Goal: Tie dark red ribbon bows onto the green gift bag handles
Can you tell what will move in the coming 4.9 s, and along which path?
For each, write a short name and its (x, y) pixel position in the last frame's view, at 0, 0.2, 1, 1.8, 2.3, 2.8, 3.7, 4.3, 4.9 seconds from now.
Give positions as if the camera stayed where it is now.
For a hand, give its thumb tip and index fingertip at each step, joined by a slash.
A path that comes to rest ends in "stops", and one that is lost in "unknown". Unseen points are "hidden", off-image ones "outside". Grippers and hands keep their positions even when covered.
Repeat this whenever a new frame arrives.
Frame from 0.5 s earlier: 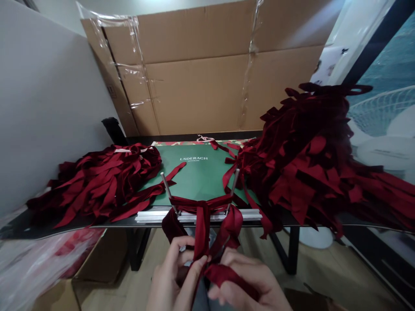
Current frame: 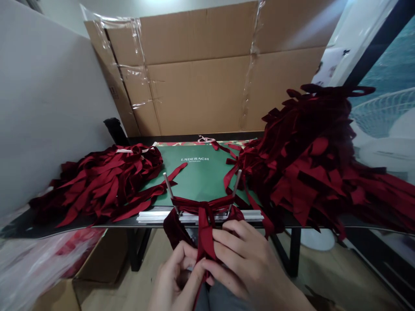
dark red ribbon: (204, 216) (204, 215) (205, 215) (205, 209) stops
left hand: (210, 263)/(202, 268) (211, 267)/(202, 270) (207, 260)/(203, 271) (172, 218)/(169, 214) (166, 218)/(161, 217) (185, 273)/(177, 291) (183, 263)/(170, 241) (191, 219)/(194, 215) (184, 216)/(187, 214)
right hand: (207, 259)/(208, 251) (193, 267)/(203, 252) (229, 250)/(228, 254) (286, 242)/(291, 249) (291, 249)/(298, 254) (247, 309)/outside (224, 258)/(230, 237) (230, 222)/(221, 219) (229, 216)/(224, 215)

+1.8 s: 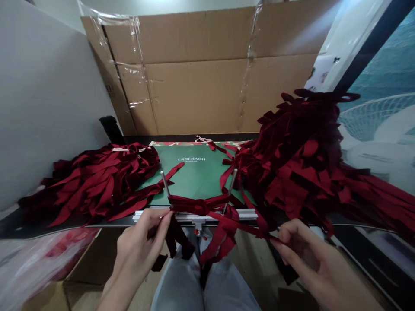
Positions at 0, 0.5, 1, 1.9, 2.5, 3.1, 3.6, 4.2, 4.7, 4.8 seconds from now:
dark red ribbon: (202, 207) (202, 207) (199, 207) (199, 205) (201, 206) (199, 206) (202, 207) (212, 204) stops
left hand: (168, 217)/(166, 212) (163, 217)/(158, 215) (180, 270)/(173, 288) (179, 261)/(166, 239) (188, 217)/(190, 213) (181, 214)/(184, 212) (187, 216)/(191, 213) (207, 212)/(212, 211) (208, 214)/(211, 215) (206, 210)/(209, 215)
right hand: (278, 239)/(283, 245) (283, 245)/(289, 250) (241, 304)/outside (220, 255)/(225, 235) (225, 220)/(216, 217) (224, 214)/(220, 213) (233, 221)/(230, 226) (233, 214)/(236, 228) (234, 210)/(236, 222) (233, 210)/(237, 224)

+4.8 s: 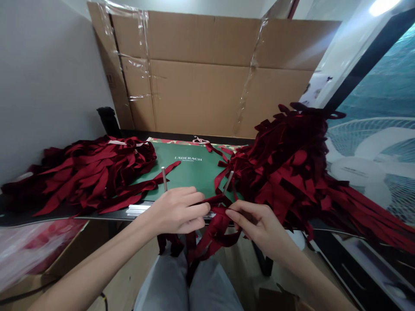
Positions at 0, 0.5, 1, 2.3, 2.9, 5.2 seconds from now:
dark red ribbon: (207, 203) (194, 202) (193, 202) (191, 204) (196, 204) (190, 198)
left hand: (200, 207)/(203, 213) (187, 229)/(176, 219) (187, 219)/(185, 215) (194, 289)/(194, 290) (135, 224)/(134, 215) (200, 198)/(193, 193)
right hand: (226, 209)/(229, 222) (206, 255)/(207, 269) (197, 278)/(196, 282) (192, 293)/(190, 304) (231, 215)/(235, 199) (209, 205)/(220, 218)

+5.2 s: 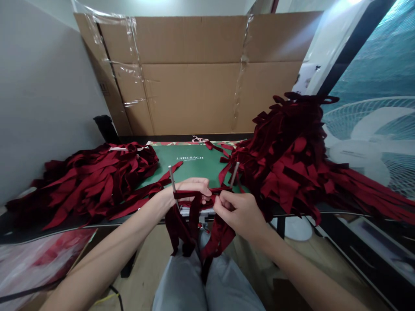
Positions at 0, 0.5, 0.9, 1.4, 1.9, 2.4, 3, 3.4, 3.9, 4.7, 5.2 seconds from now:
dark red ribbon: (198, 195) (197, 196) (198, 197) (198, 199) (200, 198) (198, 197) (200, 197) (202, 200) (202, 208) (205, 217) (204, 211)
left hand: (208, 194)/(201, 190) (209, 194)/(202, 187) (211, 195)/(208, 189) (217, 194)/(202, 194) (212, 196)/(203, 207) (209, 194)/(200, 203) (163, 170)/(169, 182) (201, 209)/(194, 198) (190, 208)/(196, 204) (199, 269)/(201, 270) (207, 298)/(205, 305)
right hand: (218, 200)/(231, 211) (216, 200)/(231, 211) (217, 202)/(232, 214) (213, 204)/(215, 209) (218, 200)/(231, 213) (218, 202)/(232, 214) (219, 206)/(219, 210) (215, 206)/(211, 200) (215, 210)/(214, 206) (217, 268)/(213, 259) (216, 290)/(215, 284)

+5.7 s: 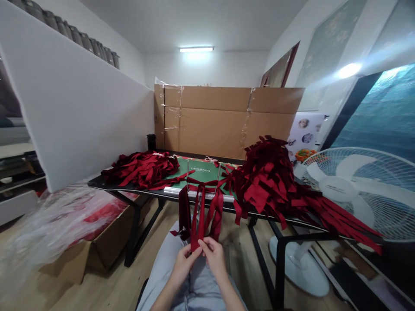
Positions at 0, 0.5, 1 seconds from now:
left hand: (202, 247)/(202, 250) (201, 252)/(203, 258) (196, 257)/(194, 267)
right hand: (200, 239)/(200, 246) (199, 245)/(200, 253) (205, 208)/(208, 202)

